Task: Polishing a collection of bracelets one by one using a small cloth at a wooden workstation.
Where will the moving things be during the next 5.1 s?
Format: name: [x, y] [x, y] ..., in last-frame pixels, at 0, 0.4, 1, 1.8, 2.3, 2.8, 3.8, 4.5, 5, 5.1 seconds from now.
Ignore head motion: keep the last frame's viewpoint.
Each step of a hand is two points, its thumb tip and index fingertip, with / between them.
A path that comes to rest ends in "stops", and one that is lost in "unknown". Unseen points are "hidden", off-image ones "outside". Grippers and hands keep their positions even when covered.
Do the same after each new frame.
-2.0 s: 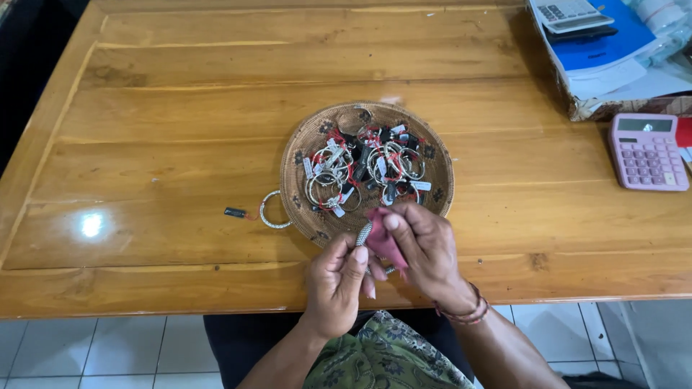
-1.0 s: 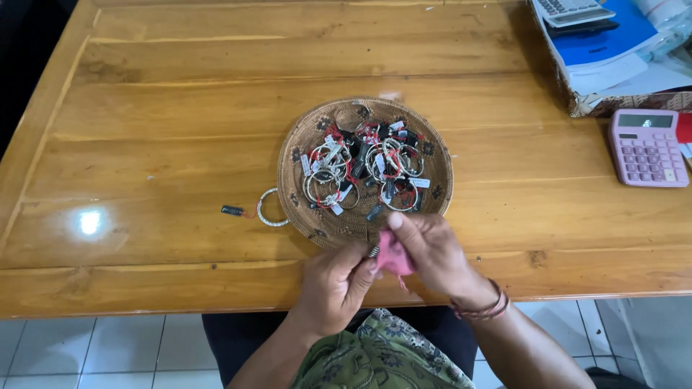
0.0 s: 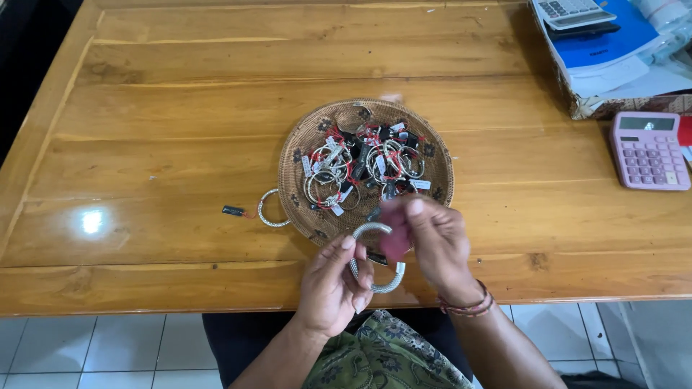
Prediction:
thick woven silver cuff bracelet: [377, 257] [376, 261] [377, 259] [366, 226] [330, 190] [327, 177] [361, 154] [373, 162] [376, 162] [362, 150]
small pink polishing cloth: [396, 228] [379, 237] [386, 238] [385, 236] [367, 206] [365, 199] [362, 163] [380, 171] [382, 167] [369, 168]
left hand: [349, 243]/[362, 258] [352, 244]/[366, 259] [350, 242]/[365, 257] [354, 236]/[366, 234] [309, 194]/[323, 199] [318, 191]/[326, 191] [370, 187]/[368, 191] [372, 190]/[373, 191] [370, 190]/[372, 193] [360, 182]/[363, 184]
right hand: [411, 202]/[384, 208] [386, 234]/[373, 226] [391, 223]/[376, 230] [379, 208]/[375, 203] [378, 217]/[376, 197] [381, 191]/[383, 186] [372, 146]/[367, 171] [389, 146]/[374, 172] [391, 140]/[377, 165] [367, 154]/[368, 174]

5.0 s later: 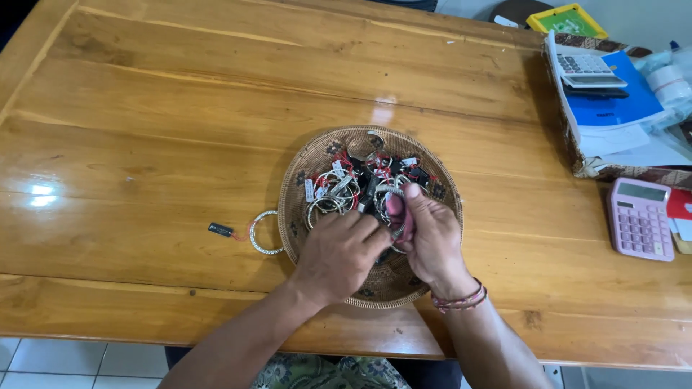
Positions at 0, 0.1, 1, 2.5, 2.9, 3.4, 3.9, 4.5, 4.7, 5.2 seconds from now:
thick woven silver cuff bracelet: [394, 207] [381, 193] [387, 199] [406, 205] [400, 206] [393, 212] [402, 219] [391, 222] [387, 222] [399, 230]
small pink polishing cloth: [399, 214] [387, 215] [388, 208] [411, 194] [405, 190] [387, 206] [396, 201] [374, 213] [383, 208] [387, 209]
left hand: [384, 238]/[384, 238] [374, 228]/[376, 227] [375, 236]/[375, 230] [400, 227]/[389, 242] [395, 225]/[384, 236] [389, 231]/[373, 236] [402, 245]/[390, 249] [392, 241]/[404, 223] [385, 244]/[392, 247] [394, 255]/[401, 258]
right hand: [413, 187]/[394, 211] [388, 200]/[384, 221] [384, 208]/[388, 215] [422, 194]/[417, 204] [409, 194]/[408, 210] [395, 209]/[391, 237] [413, 202]/[393, 195] [385, 218]/[371, 232] [398, 203]/[397, 226] [400, 206]/[386, 221]

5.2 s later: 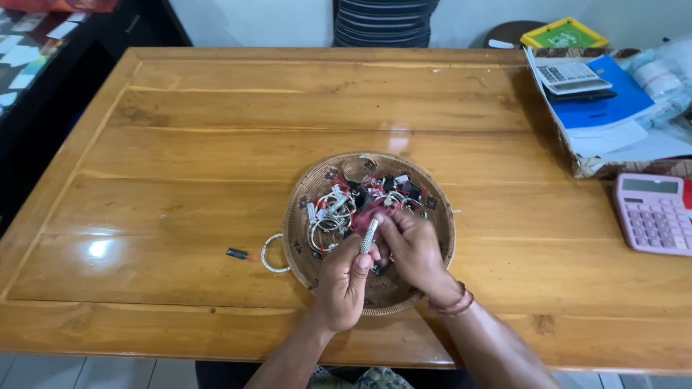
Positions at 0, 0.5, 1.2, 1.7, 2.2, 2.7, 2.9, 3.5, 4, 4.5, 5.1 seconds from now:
thick woven silver cuff bracelet: [370, 236] [360, 222] [360, 226] [364, 227] [362, 230] [370, 239] [383, 253] [363, 246] [377, 256] [376, 250] [379, 262]
small pink polishing cloth: [368, 220] [370, 222] [369, 228] [375, 229] [371, 235] [375, 244] [380, 238] [373, 257] [376, 231] [377, 221] [372, 251]
left hand: [364, 256]/[378, 262] [351, 245]/[369, 260] [352, 249]/[370, 261] [353, 249]/[372, 262] [349, 251]/[365, 274] [360, 261]/[372, 282] [375, 271]/[375, 285] [353, 255]/[365, 281] [363, 260]/[365, 287] [359, 257]/[369, 282] [365, 261]/[375, 290]
right hand: [378, 217]/[368, 232] [367, 230]/[364, 233] [377, 226]/[369, 238] [375, 222]/[374, 227] [376, 226]/[382, 237] [386, 221]/[370, 238] [392, 216]/[369, 233] [377, 236]/[358, 238] [392, 226]/[373, 237] [395, 218]/[383, 232] [382, 236]/[368, 242]

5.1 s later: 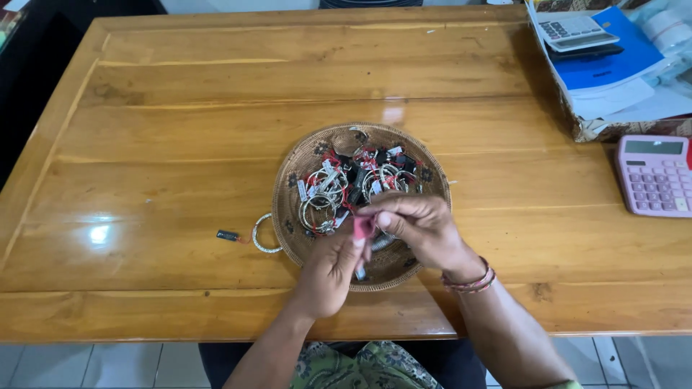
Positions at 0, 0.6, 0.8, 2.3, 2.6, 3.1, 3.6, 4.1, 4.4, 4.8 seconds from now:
thick woven silver cuff bracelet: [373, 237] [321, 196] [332, 194] [352, 218] [354, 214] [354, 207] [361, 230] [362, 226] [379, 240] [347, 227]
small pink polishing cloth: [364, 226] [344, 213] [350, 222] [382, 202] [363, 217] [362, 204] [366, 225] [371, 221] [371, 226] [363, 236]
left hand: [358, 236]/[369, 265] [340, 218]/[342, 225] [341, 217]/[346, 219] [342, 235]/[360, 254] [348, 231]/[371, 255] [347, 222]/[367, 248] [357, 239]/[374, 266] [357, 242]/[372, 265] [373, 255]/[375, 266] [340, 242]/[363, 258]
right hand: [374, 210]/[360, 217] [364, 211]/[353, 204] [378, 198]/[363, 201] [383, 195]/[372, 220] [369, 202]/[370, 222] [363, 210]/[370, 199] [369, 205]/[373, 223] [375, 191]/[377, 234] [380, 192]/[379, 231] [367, 211]/[357, 216]

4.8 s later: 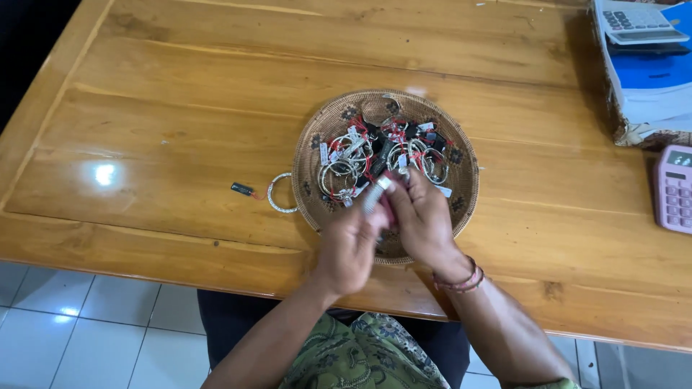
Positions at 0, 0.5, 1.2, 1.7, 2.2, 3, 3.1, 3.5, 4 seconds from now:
thick woven silver cuff bracelet: [378, 194] [389, 207] [368, 189] [362, 179] [368, 184] [375, 192] [370, 188] [364, 183] [368, 186]
small pink polishing cloth: [387, 207] [385, 195] [383, 201] [377, 186] [391, 192] [396, 219] [387, 216] [379, 212] [387, 185]
left hand: [370, 208]/[389, 229] [387, 221]/[395, 234] [358, 210]/[376, 231] [336, 189]/[359, 209] [342, 192]/[368, 215] [371, 199]/[384, 193] [370, 195]/[383, 188] [356, 189]/[368, 180] [355, 190]/[366, 179]
right hand: [396, 182]/[384, 186] [387, 171]/[395, 202] [378, 194]/[379, 212] [394, 191]/[383, 175] [404, 188]/[388, 191] [400, 187]/[387, 221] [393, 188]/[384, 220] [395, 198]/[386, 215] [399, 179]/[389, 184]

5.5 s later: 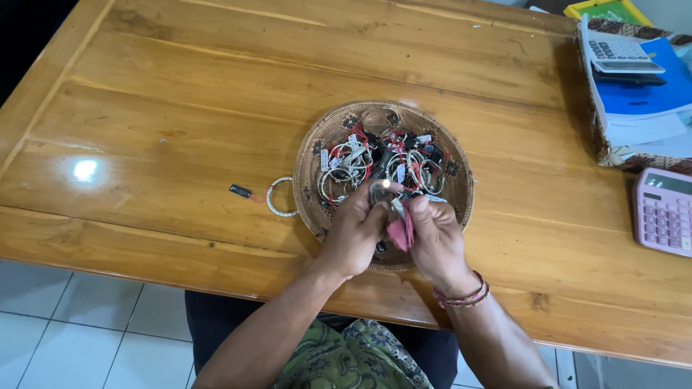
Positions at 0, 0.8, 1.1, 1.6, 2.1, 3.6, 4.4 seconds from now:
thick woven silver cuff bracelet: [385, 198] [403, 224] [397, 219] [348, 194] [341, 188] [366, 232] [362, 232]
small pink polishing cloth: [401, 228] [420, 211] [415, 203] [406, 190] [369, 202] [373, 208] [372, 213]
left hand: [385, 205]/[403, 188] [391, 222]/[400, 234] [394, 269]/[395, 227] [345, 207]/[367, 229] [351, 200]/[369, 221] [367, 242]/[365, 257] [368, 242]/[365, 262]
right hand: [415, 194]/[396, 240] [398, 192]/[395, 185] [406, 185]/[405, 182] [414, 193]/[400, 165] [383, 202]/[378, 191] [388, 210]/[385, 229] [384, 210]/[384, 220]

